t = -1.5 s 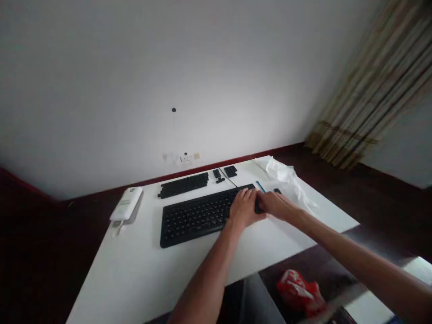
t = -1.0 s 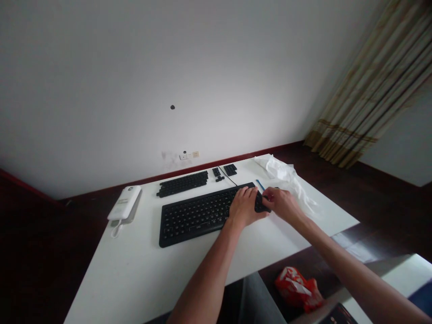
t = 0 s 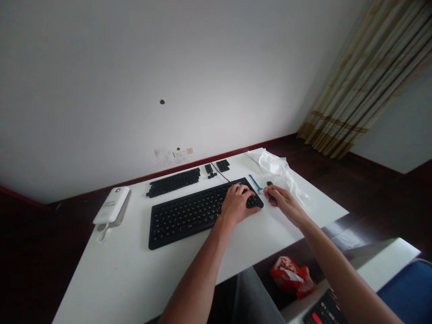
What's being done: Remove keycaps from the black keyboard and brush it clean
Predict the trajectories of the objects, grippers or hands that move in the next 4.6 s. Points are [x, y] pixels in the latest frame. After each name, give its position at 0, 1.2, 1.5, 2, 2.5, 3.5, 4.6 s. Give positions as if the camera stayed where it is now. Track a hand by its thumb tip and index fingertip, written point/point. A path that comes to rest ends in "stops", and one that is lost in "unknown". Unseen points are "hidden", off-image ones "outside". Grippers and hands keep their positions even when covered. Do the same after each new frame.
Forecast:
black keycap puller tool: [271, 185] [271, 185] [271, 185] [281, 195] hidden hidden hidden
black keycap: [265, 191] [232, 168] [232, 168] [232, 168] [232, 168] [236, 168] [237, 169]
left hand: [260, 208]/[256, 196] [261, 210]/[256, 195] [255, 199]/[255, 192] [251, 197]/[254, 192] [246, 196]/[248, 193] stops
right hand: [268, 190]/[264, 193] [236, 163]/[235, 163] [278, 189]/[280, 191] [279, 199]/[282, 198] [243, 171]/[240, 169] [239, 165]/[236, 166] [244, 171]/[240, 169]

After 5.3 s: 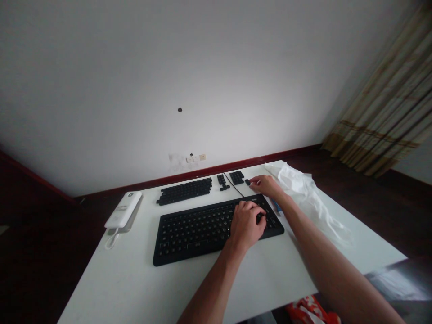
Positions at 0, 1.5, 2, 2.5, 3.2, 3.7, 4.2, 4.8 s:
black keycap puller tool: hidden [299, 218] [308, 222] [304, 236] [314, 234] [301, 215] [288, 197] [267, 190]
left hand: [265, 217]/[267, 215] [264, 215]/[266, 211] [276, 222]/[277, 214] [302, 240]/[301, 231] [272, 221]/[290, 214] [282, 218]/[280, 211] [272, 209]/[269, 207] [251, 201]/[254, 198]
right hand: [252, 185]/[249, 182] [272, 178]/[272, 178] [307, 225]/[305, 219] [303, 238]/[302, 226] [316, 231]/[317, 223] [308, 209]/[309, 207] [272, 204]/[272, 202] [263, 197]/[257, 194]

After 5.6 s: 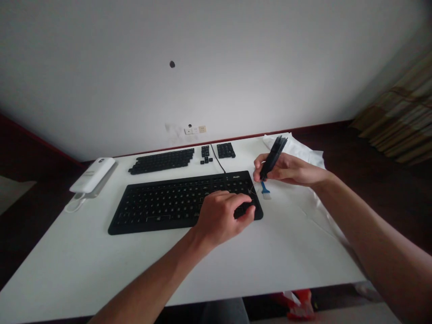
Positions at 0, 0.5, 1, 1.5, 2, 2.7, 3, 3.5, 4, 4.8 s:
black keycap puller tool: [272, 158] [271, 175] [272, 170] [270, 175] [262, 169] [261, 164] [259, 167] [269, 161] [263, 171] [263, 179]
left hand: [252, 208]/[252, 203] [257, 223]/[254, 210] [254, 223]/[254, 210] [254, 222]/[256, 213] [246, 197]/[241, 186] [245, 193]/[240, 187] [241, 190]/[238, 189] [251, 205]/[247, 208] [255, 218]/[256, 211] [252, 218]/[257, 212]
right hand: [267, 176]/[258, 169] [265, 192]/[256, 194] [260, 191]/[260, 188] [261, 195]/[253, 194] [254, 183]/[246, 186] [253, 176]/[246, 175] [247, 183]/[243, 177] [251, 185]/[254, 178] [256, 194]/[254, 190] [257, 198]/[253, 198]

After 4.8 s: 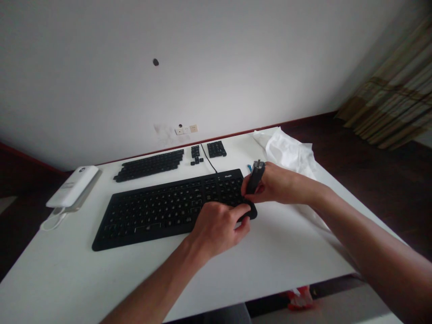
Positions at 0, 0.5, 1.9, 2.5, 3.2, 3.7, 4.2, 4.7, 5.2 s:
black keycap puller tool: [255, 177] [262, 170] [252, 166] [254, 162] [239, 183] [239, 184] [239, 190] [240, 197] [242, 194]
left hand: [246, 219]/[251, 212] [231, 200]/[235, 199] [233, 189]/[230, 199] [236, 192]/[227, 202] [232, 188]/[226, 189] [232, 187]/[229, 187] [231, 186]/[228, 190] [234, 189]/[238, 185] [237, 193]/[233, 183]
right hand: [250, 197]/[247, 198] [252, 199]/[246, 193] [246, 186]/[237, 172] [247, 181]/[241, 175] [245, 205]/[238, 200] [245, 206]/[237, 200] [246, 209]/[237, 205] [248, 216]/[231, 216] [241, 195]/[232, 209]

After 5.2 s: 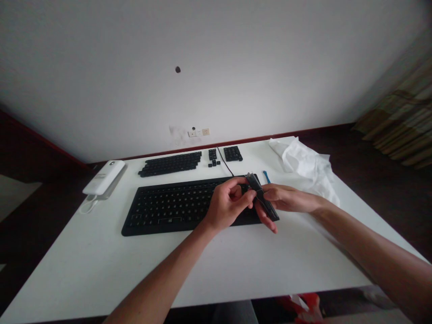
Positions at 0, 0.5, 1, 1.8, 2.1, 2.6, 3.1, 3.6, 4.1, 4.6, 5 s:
black keycap puller tool: [262, 197] [262, 196] [257, 185] [248, 189] [247, 191] [247, 189] [254, 187] [256, 187] [253, 191] [254, 190] [253, 185]
left hand: [257, 195]/[252, 186] [256, 194]/[252, 186] [251, 186]/[248, 183] [252, 187]/[243, 190] [249, 190]/[243, 192] [249, 188]/[244, 191] [252, 185]/[248, 184] [256, 190]/[253, 186] [258, 193]/[249, 192] [258, 191]/[248, 190] [251, 185]/[243, 184]
right hand: [261, 197]/[252, 209] [260, 195]/[254, 210] [258, 182]/[252, 195] [251, 195]/[241, 199] [250, 195]/[242, 202] [250, 193]/[244, 201] [256, 189]/[250, 199] [256, 189]/[253, 202] [256, 195]/[254, 207] [254, 193]/[252, 206] [256, 185]/[250, 191]

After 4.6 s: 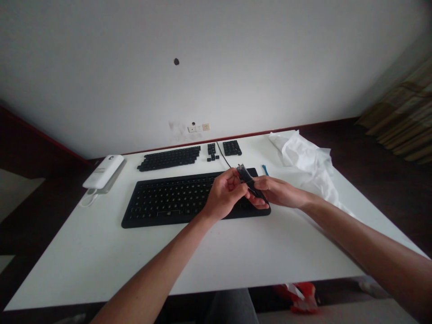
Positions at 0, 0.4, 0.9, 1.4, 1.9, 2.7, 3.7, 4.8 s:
black keycap puller tool: [251, 183] [251, 178] [250, 172] [248, 173] [250, 178] [251, 194] [230, 163] [183, 181]
left hand: [255, 184]/[246, 183] [248, 178]/[241, 177] [247, 179]/[240, 174] [246, 179]/[240, 176] [252, 180]/[252, 187] [253, 181]/[260, 197] [268, 248]/[245, 249] [183, 206]/[179, 201]
right hand: [252, 186]/[249, 198] [253, 178]/[247, 184] [252, 173]/[249, 169] [255, 169]/[253, 168] [259, 165]/[257, 169] [253, 170]/[245, 183] [247, 127]/[251, 145] [186, 160]/[196, 172]

